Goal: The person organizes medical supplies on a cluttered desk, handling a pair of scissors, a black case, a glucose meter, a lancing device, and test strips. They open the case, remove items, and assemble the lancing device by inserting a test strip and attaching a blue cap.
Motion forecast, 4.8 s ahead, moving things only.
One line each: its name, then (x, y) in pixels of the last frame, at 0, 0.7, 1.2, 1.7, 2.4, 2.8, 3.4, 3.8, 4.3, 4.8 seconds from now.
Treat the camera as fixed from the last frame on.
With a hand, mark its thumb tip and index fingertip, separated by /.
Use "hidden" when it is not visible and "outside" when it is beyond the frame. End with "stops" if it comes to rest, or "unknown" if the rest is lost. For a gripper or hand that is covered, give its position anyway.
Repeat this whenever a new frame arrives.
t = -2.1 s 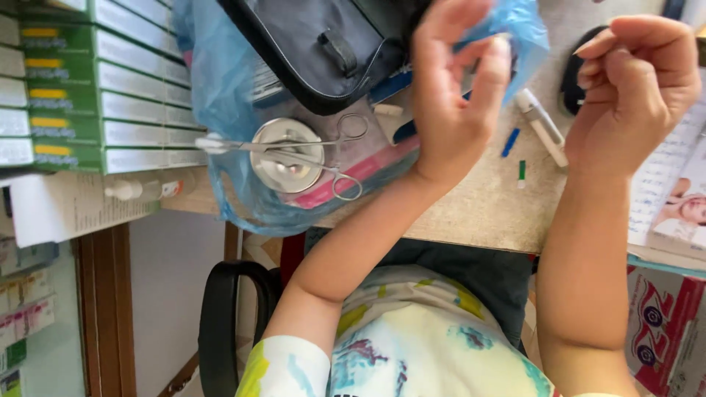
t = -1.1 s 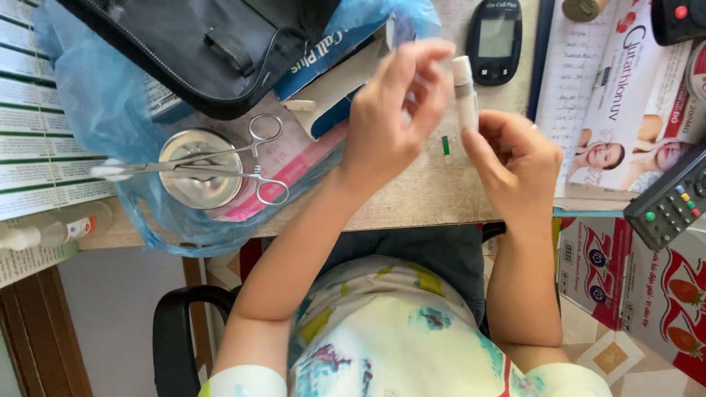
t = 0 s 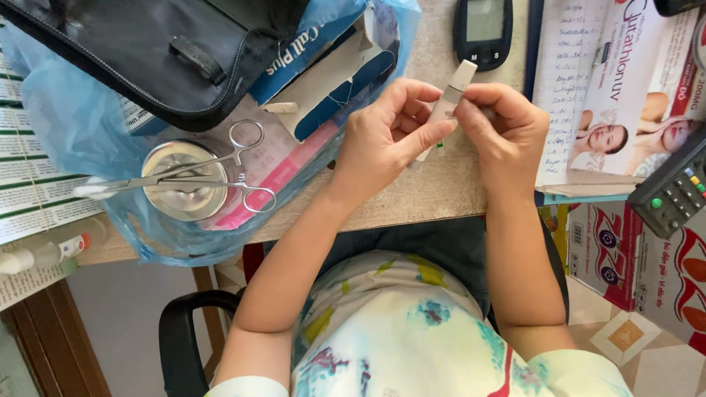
white lancing device cap: (461, 78) (464, 70) (470, 70) (469, 72) (462, 67) (468, 71) (480, 79) (475, 74) (489, 86) (492, 90)
left hand: (445, 128)/(434, 98) (445, 135)/(443, 85) (447, 132)/(437, 83) (443, 129)/(440, 76) (443, 128)/(439, 94) (445, 132)/(435, 105) (442, 127)/(442, 97) (450, 132)/(442, 101) (449, 133)/(444, 101) (452, 135)/(445, 106)
right hand: (462, 104)/(464, 94) (465, 99)/(466, 93) (467, 101)/(466, 91) (467, 105)/(469, 87) (462, 102)/(466, 90) (469, 103)/(470, 89) (461, 110)/(476, 100) (473, 103)/(477, 94) (482, 107)/(478, 92) (483, 106)/(480, 98)

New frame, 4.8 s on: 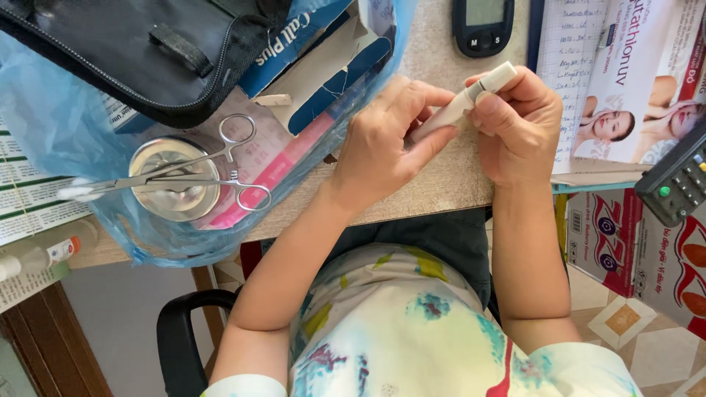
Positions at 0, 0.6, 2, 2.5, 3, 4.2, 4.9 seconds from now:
white lancing device body: (442, 118) (408, 77) (378, 96) (409, 113) (430, 143) (425, 155) (420, 154)
white lancing device cap: (495, 79) (470, 82) (470, 72) stops
blue lancet: hidden hidden (437, 101) (491, 86) (472, 92) (451, 111) (446, 112)
left hand: (453, 129)/(446, 98) (407, 102)/(434, 85) (418, 107)/(421, 90) (416, 117)/(432, 86) (440, 153)/(449, 122) (435, 167)/(440, 124) (433, 167)/(434, 122)
right hand: (486, 97)/(483, 88) (465, 89)/(478, 69) (444, 107)/(435, 99) (516, 74)/(499, 88) (489, 82)/(475, 97) (460, 108)/(453, 110) (455, 106)/(448, 114)

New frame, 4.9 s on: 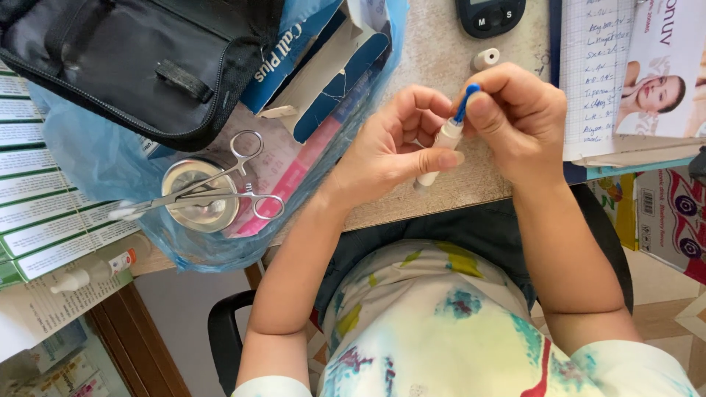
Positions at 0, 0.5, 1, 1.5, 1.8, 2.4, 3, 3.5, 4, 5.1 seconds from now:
left hand: (454, 163)/(452, 116) (456, 160)/(457, 115) (455, 161)/(457, 117) (457, 162)/(453, 118) (455, 163)/(456, 118) (451, 157)/(452, 119) (450, 157)/(451, 119) (451, 160)/(450, 122) (451, 154)/(454, 117) (447, 150)/(453, 116)

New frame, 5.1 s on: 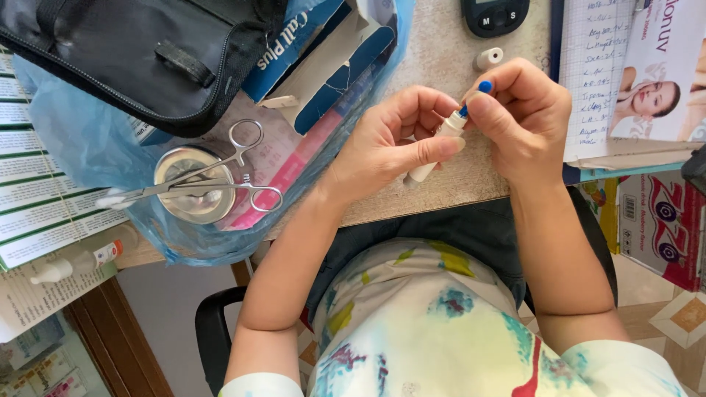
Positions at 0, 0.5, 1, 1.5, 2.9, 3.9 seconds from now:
right hand: (478, 96)/(481, 100) (485, 91)/(486, 97) (507, 75)/(494, 84) (496, 79)/(493, 88) (489, 87)/(488, 92) (489, 86)/(493, 89)

